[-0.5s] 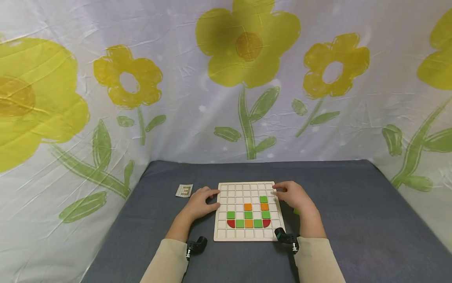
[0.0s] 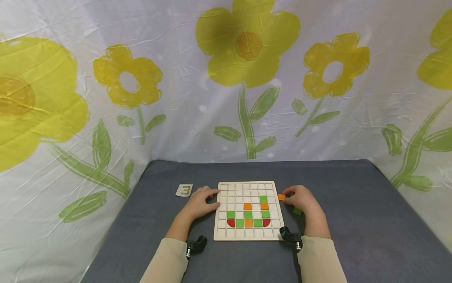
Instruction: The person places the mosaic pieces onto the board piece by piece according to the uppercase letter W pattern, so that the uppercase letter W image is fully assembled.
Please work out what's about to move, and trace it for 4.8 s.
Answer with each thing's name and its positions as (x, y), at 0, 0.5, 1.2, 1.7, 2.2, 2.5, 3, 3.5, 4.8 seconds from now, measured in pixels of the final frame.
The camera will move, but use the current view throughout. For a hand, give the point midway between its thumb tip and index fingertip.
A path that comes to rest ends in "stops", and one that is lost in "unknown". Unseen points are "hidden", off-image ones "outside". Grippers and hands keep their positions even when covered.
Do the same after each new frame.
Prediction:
orange square mosaic tile: (282, 197) (277, 193) (235, 200) (231, 209) stops
green square mosaic tile: (297, 211) (297, 211) (297, 211) (297, 211) (297, 211) (297, 211) (297, 211) (297, 211) (272, 186)
right hand: (276, 197) (271, 192) (231, 200) (226, 208) (226, 208) (227, 206) (243, 193) (274, 197) (268, 188)

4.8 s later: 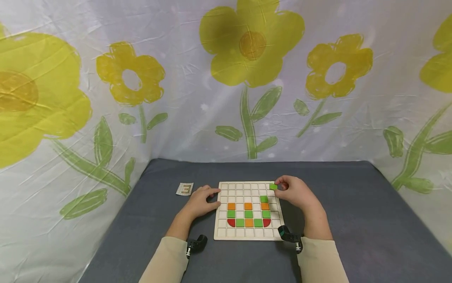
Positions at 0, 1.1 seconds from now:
green square mosaic tile: (273, 186) (232, 200)
right hand: (268, 188) (229, 200)

